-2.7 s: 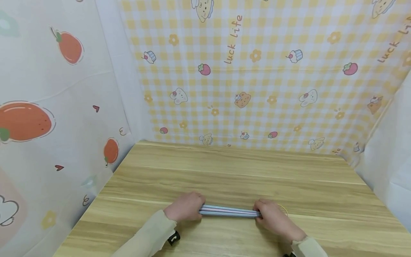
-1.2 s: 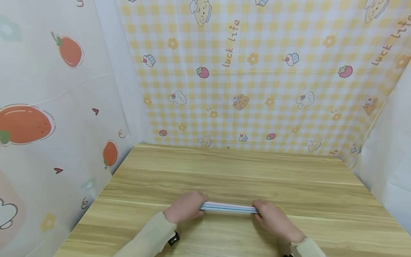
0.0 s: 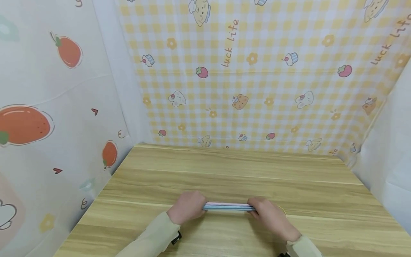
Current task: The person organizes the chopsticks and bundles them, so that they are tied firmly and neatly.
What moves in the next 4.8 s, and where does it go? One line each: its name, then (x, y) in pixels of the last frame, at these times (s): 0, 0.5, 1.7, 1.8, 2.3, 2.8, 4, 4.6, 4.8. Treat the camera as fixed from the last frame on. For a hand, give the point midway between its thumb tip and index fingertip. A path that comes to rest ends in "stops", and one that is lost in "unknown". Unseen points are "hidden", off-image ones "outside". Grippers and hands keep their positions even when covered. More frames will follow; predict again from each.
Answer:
bundle of pastel chopsticks: (228, 206) (228, 204) (229, 204) (229, 204) (228, 204) (230, 204) (229, 200) stops
left hand: (202, 212) (203, 209) (202, 208) (204, 209) (201, 207) (203, 207) (200, 203) stops
right hand: (247, 214) (246, 211) (246, 208) (245, 208) (246, 203) (251, 190) (247, 193) (252, 186) (252, 183)

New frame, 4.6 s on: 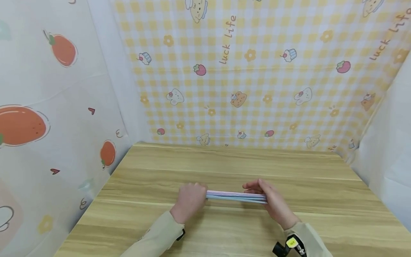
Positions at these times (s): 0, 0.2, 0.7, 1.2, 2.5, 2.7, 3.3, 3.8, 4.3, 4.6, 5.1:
left hand: (202, 200) (201, 200) (197, 199) (199, 198) (204, 200) (203, 197) (197, 192) (195, 194) (192, 192) stops
right hand: (251, 184) (251, 181) (252, 182) (256, 180) (248, 183) (248, 183) (249, 183) (251, 178) (265, 190) (271, 212) (274, 218)

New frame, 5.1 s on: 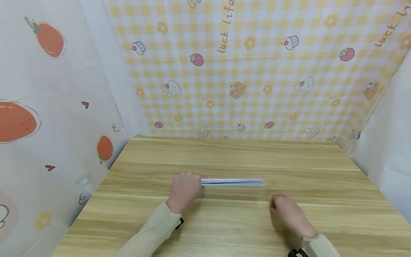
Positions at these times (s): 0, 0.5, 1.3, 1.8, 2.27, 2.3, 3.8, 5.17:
yellow rubber band: (274, 200) (273, 197) (272, 188) (257, 185) (255, 192) (255, 192) (262, 183) (250, 186)
right hand: (273, 210) (275, 201) (270, 185) (256, 183) (255, 195) (255, 196) (268, 180) (253, 190)

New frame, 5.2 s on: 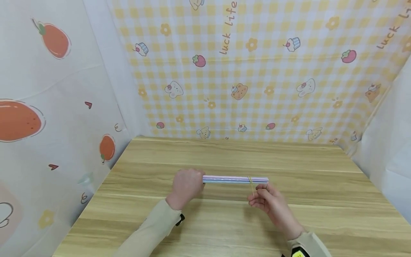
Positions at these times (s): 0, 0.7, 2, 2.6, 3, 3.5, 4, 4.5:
bundle of pastel chopsticks: (227, 179) (221, 174) (225, 183) (225, 184) (225, 184) (225, 185) stops
right hand: (255, 191) (242, 201) (251, 184) (251, 186) (251, 189) (246, 189) (243, 191) (242, 188)

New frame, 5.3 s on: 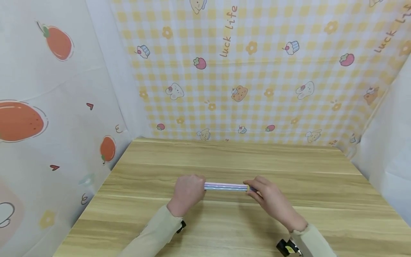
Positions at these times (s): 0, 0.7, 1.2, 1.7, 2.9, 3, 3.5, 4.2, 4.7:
yellow rubber band: (248, 188) (246, 189) (242, 186) (244, 187) (243, 187) (242, 188) (243, 186) (241, 188) (239, 188)
right hand: (244, 190) (236, 189) (245, 188) (241, 189) (233, 187) (234, 187) (241, 188) (236, 188) (228, 188)

